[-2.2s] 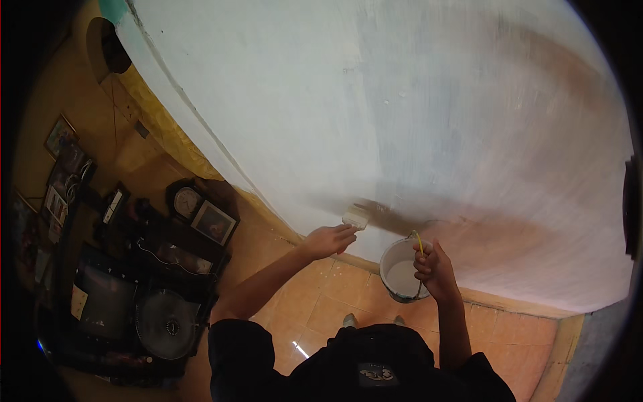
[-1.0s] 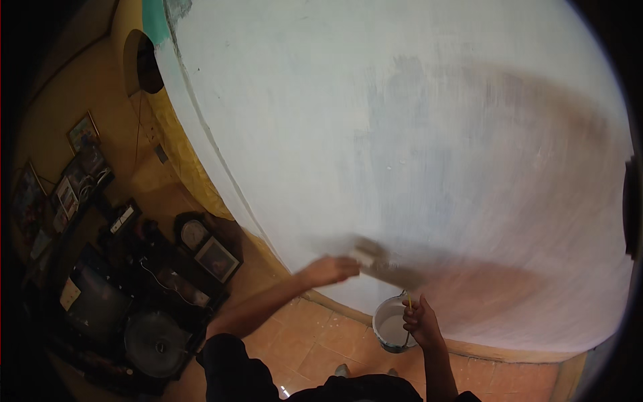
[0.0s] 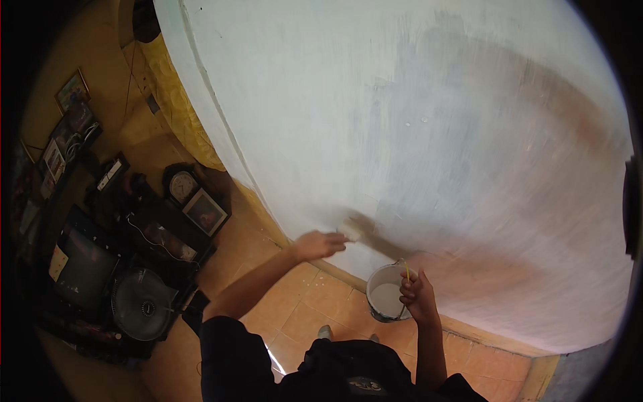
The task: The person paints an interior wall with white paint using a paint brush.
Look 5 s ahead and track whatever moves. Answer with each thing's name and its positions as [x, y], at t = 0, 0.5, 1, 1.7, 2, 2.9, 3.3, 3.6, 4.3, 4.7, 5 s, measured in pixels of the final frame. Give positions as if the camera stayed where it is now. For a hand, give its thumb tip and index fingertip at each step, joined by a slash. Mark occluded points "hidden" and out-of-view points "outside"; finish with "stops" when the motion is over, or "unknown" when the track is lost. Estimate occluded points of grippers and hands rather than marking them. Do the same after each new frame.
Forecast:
paint brush with red-tipped handle: [348, 234] [310, 50] [341, 262] [386, 271] [388, 270] [371, 277] [361, 282] [355, 266] [321, 119] [325, 215] [322, 197]
left hand: [330, 249]/[341, 246] [306, 96]/[313, 85] [343, 264]/[341, 261] [394, 272]/[383, 276] [395, 273]/[389, 275] [360, 264]/[364, 272] [343, 278]/[351, 280] [331, 264]/[342, 265] [297, 143]/[308, 134] [304, 225]/[313, 221] [305, 196]/[313, 195]

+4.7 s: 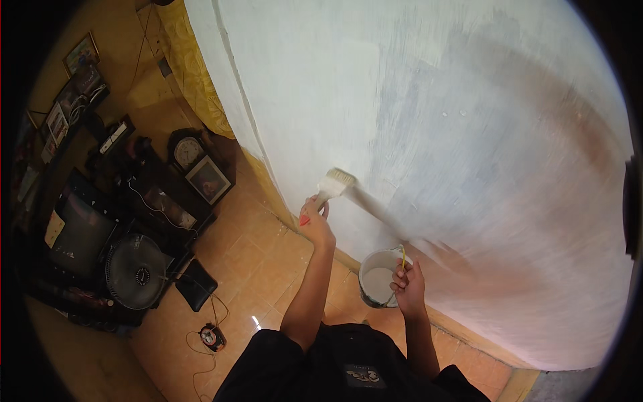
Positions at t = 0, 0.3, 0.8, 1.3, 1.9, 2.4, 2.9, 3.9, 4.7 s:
paint brush with red-tipped handle: [329, 191] [328, 172] outside [333, 189] [319, 35] [346, 145] [357, 65] [339, 202] [335, 212]
white paint bucket with yellow handle: [384, 279] [385, 281] [382, 281] [386, 290] [378, 294] [382, 297] [392, 300] [407, 308] [398, 306]
left hand: [306, 200]/[315, 196] [310, 169]/[319, 169] [282, 5]/[301, 4] [312, 195]/[320, 194] [290, 31]/[303, 33] [317, 156]/[330, 153] [332, 53]/[341, 66] [322, 198]/[329, 198] [322, 212]/[330, 210]
right hand: [417, 259]/[400, 263] [418, 260]/[400, 265] [415, 257]/[396, 263] [414, 264]/[398, 270] [407, 268]/[392, 276] [412, 272]/[394, 279] [415, 276]/[400, 285] [425, 284]/[411, 292] [419, 284]/[405, 292]

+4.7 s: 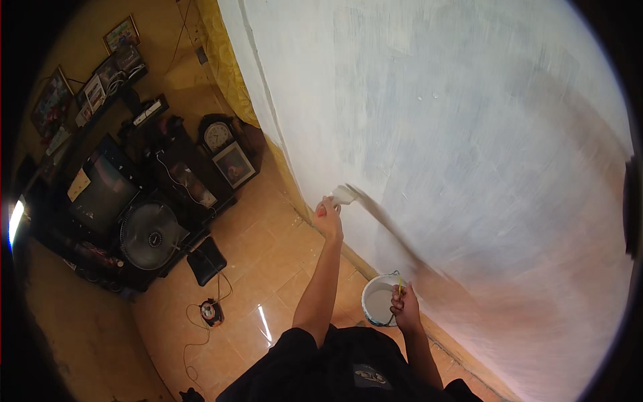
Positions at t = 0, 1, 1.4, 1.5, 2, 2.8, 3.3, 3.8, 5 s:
paint brush with red-tipped handle: [338, 198] [360, 248] [363, 248] [365, 248] [360, 254] [358, 263] [345, 257] [358, 200] [362, 173]
white paint bucket with yellow handle: [385, 301] [369, 269] [365, 263] [366, 263] [373, 264] [386, 269] [379, 273] [373, 278] [391, 289]
left hand: [324, 196]/[333, 196] [370, 244]/[362, 249] [372, 248]/[363, 252] [372, 249]/[363, 252] [370, 251]/[365, 254] [369, 259]/[367, 258] [325, 251]/[334, 252] [339, 207]/[346, 204] [341, 185]/[349, 179]
right hand: [410, 282]/[395, 288] [404, 252]/[381, 259] [400, 244]/[376, 252] [400, 243]/[375, 251] [399, 247]/[379, 253] [405, 256]/[395, 257] [402, 261]/[394, 261] [400, 271]/[392, 270] [413, 280]/[405, 279]

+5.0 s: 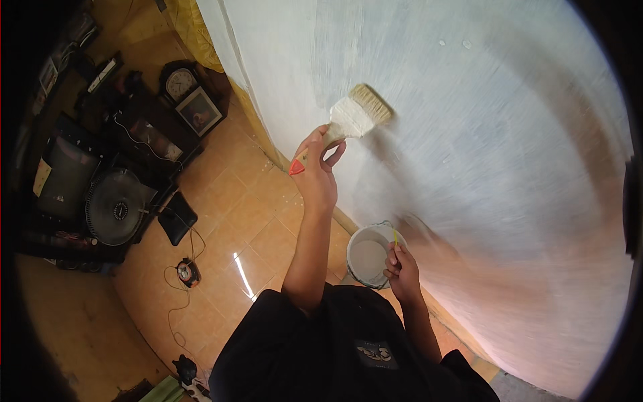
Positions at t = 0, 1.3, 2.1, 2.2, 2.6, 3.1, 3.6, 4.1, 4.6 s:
paint brush with red-tipped handle: [344, 125] [325, 164] [322, 139] [320, 161] [342, 166] [334, 195] [333, 170] [346, 231] [352, 229]
white paint bucket with yellow handle: [374, 256] [364, 256] [361, 253] [361, 253] [368, 255] [364, 262] [377, 261] [365, 255] [363, 253]
left hand: [317, 140]/[326, 131] [310, 167]/[315, 164] [303, 145]/[311, 141] [304, 163]/[310, 160] [331, 164]/[335, 163] [325, 197]/[328, 194] [314, 181]/[320, 175] [347, 222]/[344, 223] [361, 231]/[349, 236]
right hand: [398, 247]/[389, 246] [393, 247]/[385, 244] [388, 243]/[380, 240] [389, 243]/[381, 240] [393, 243]/[383, 241] [389, 250]/[381, 251] [393, 247]/[384, 249] [384, 240]/[373, 241] [398, 227]/[371, 237]

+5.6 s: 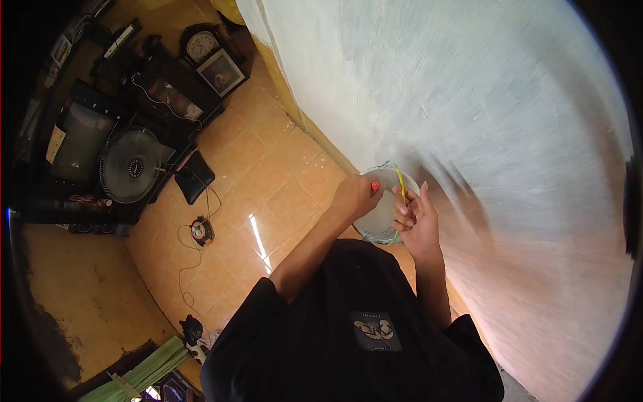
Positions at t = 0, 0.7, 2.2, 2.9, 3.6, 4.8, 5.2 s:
paint brush with red-tipped handle: [375, 187] [362, 191] [343, 117] [348, 102] [351, 127] [352, 83] [341, 148]
white paint bucket with yellow handle: [384, 207] [377, 205] [369, 191] [372, 199] [373, 205] [376, 212] [378, 225]
left hand: [381, 190]/[372, 192] [371, 188]/[366, 188] [330, 125]/[333, 123] [336, 102]/[341, 103] [337, 131]/[341, 129] [331, 90]/[339, 88] [331, 152]/[335, 151]
right hand: [427, 183]/[395, 191] [419, 182]/[391, 190] [413, 182]/[391, 183] [414, 190]/[392, 191] [414, 200]/[393, 203] [413, 212]/[396, 214] [411, 224]/[396, 226]

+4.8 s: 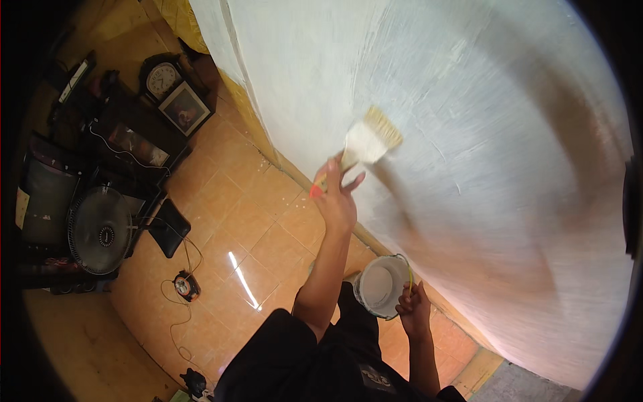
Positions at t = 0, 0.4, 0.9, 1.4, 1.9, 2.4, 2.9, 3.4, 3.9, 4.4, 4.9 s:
paint brush with red-tipped handle: [357, 150] [332, 204] [380, 210] [343, 221] [337, 187] [327, 210] [332, 167] [327, 175] [333, 143] [338, 246] [360, 274]
white paint bucket with yellow handle: [384, 286] [385, 294] [389, 287] [400, 294] [399, 288] [394, 291] [389, 283] [400, 281] [398, 288] [406, 295] [413, 291]
left hand: [331, 164]/[338, 155] [321, 210]/[325, 206] [352, 220]/[357, 214] [335, 223]/[337, 221] [312, 200]/[324, 199] [316, 211]/[321, 211] [294, 179]/[312, 182] [309, 170]/[322, 174] [290, 176]/[310, 169] [322, 246]/[328, 246] [343, 277]/[345, 272]
right hand: [423, 282]/[407, 287] [419, 289]/[404, 294] [421, 282]/[406, 289] [423, 286]/[412, 292] [426, 280]/[414, 286] [417, 282]/[404, 290] [416, 272]/[403, 282] [423, 270]/[410, 279] [423, 275]/[410, 286] [427, 283]/[414, 291] [435, 281]/[421, 284]

